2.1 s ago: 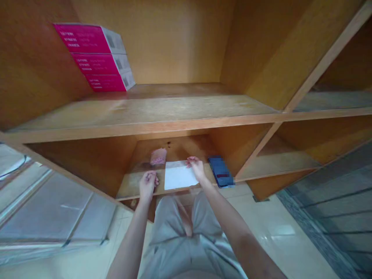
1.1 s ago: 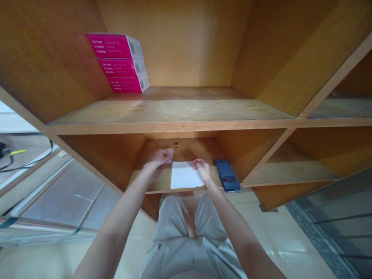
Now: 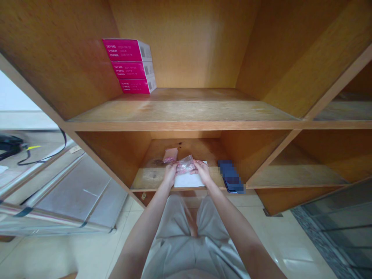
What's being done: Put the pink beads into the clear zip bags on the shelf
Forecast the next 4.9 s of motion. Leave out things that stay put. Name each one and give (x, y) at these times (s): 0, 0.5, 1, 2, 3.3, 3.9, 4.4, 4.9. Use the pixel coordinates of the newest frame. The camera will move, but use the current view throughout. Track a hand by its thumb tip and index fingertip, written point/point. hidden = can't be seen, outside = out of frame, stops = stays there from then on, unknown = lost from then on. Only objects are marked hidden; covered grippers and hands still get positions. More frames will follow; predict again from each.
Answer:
left hand: (180, 164)/(180, 164) (178, 166)/(179, 166) (176, 165)/(175, 163) (187, 167)/(189, 169) (189, 166)/(188, 169) (188, 165)/(188, 170) (171, 164)/(173, 169) (181, 174)/(182, 168)
right hand: (195, 162)/(193, 162) (192, 164)/(191, 164) (192, 164)/(191, 166) (190, 168)/(189, 168) (190, 170)/(186, 170) (189, 171)/(186, 174) (188, 167)/(186, 168) (183, 167)/(185, 172)

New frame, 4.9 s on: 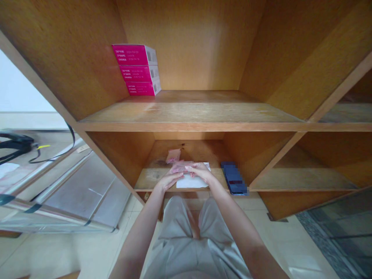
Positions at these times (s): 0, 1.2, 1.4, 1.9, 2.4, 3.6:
left hand: (184, 175)/(185, 169) (176, 171)/(174, 165) (175, 170)/(173, 165) (175, 171)/(172, 165) (180, 172)/(180, 165) (185, 176)/(185, 164)
right hand: (186, 168)/(188, 173) (187, 167)/(184, 166) (194, 157)/(191, 156) (192, 157)/(186, 156) stops

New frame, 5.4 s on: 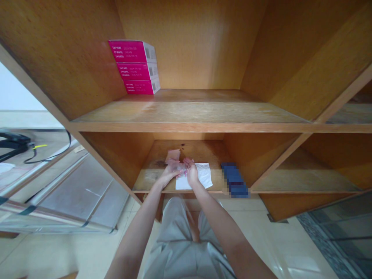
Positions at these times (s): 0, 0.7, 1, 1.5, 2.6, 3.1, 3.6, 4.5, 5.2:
clear zip bag: (179, 168) (176, 168) (175, 167) (175, 168) (185, 164) (184, 171) (182, 182) stops
left hand: (183, 171)/(182, 165) (178, 170)/(177, 164) (178, 170)/(177, 162) (180, 172)/(179, 161) (179, 170)/(181, 168) (175, 167)/(180, 167) (180, 171)/(182, 172) (181, 172)/(180, 172) (183, 174)/(183, 175)
right hand: (192, 160)/(186, 159) (192, 160)/(188, 158) (188, 161)/(188, 160) (183, 168)/(183, 170) (195, 163)/(195, 163) (195, 164)/(193, 165) (186, 171)/(185, 171) (191, 170)/(193, 175) (188, 173)/(189, 175)

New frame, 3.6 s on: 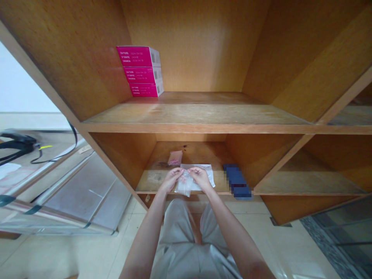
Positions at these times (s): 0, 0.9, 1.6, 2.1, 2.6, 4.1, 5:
clear zip bag: (185, 183) (187, 181) (187, 183) (188, 185) (188, 186) (189, 179) (203, 168)
right hand: (189, 171)/(188, 172) (194, 170)/(196, 175) (191, 173)/(192, 176) (190, 176)/(190, 176) (190, 176)/(189, 177) (195, 171)/(195, 171) unknown

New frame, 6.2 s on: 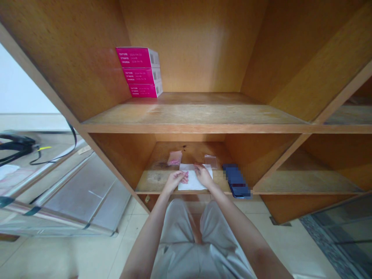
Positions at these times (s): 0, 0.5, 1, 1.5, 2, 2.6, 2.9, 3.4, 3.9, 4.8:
clear zip bag: (175, 158) (175, 158) (175, 158) (170, 151) (180, 164) (177, 167) stops
left hand: (186, 173)/(188, 177) (171, 163)/(171, 160) (177, 163)/(176, 160) (166, 152)/(167, 152) (171, 164)/(170, 163) (179, 171)/(178, 174) stops
right hand: (197, 169)/(193, 165) (195, 168)/(191, 164) (194, 168)/(190, 165) (195, 168)/(191, 165) (191, 164)/(189, 164) (179, 172)/(180, 174) (180, 173)/(178, 175) (182, 173)/(179, 177) (182, 172)/(181, 174) (179, 174)/(176, 178)

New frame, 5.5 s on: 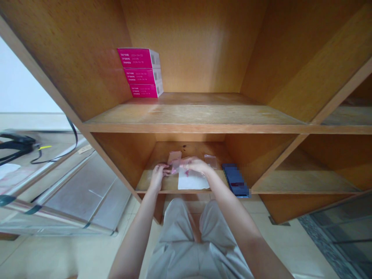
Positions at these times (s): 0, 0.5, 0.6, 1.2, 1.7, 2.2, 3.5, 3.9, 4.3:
left hand: (164, 166)/(167, 167) (181, 176)/(183, 169) (180, 175)/(181, 166) (178, 172)/(177, 163) (174, 172)/(173, 164) (175, 174)/(174, 167) (185, 177)/(184, 166) (186, 174)/(186, 168) (186, 173)/(187, 167)
right hand: (181, 167)/(181, 167) (179, 171)/(174, 168) (179, 172)/(174, 167) (180, 169)/(177, 168) (194, 159)/(191, 159) (194, 161)/(187, 159) (193, 162)/(184, 162) stops

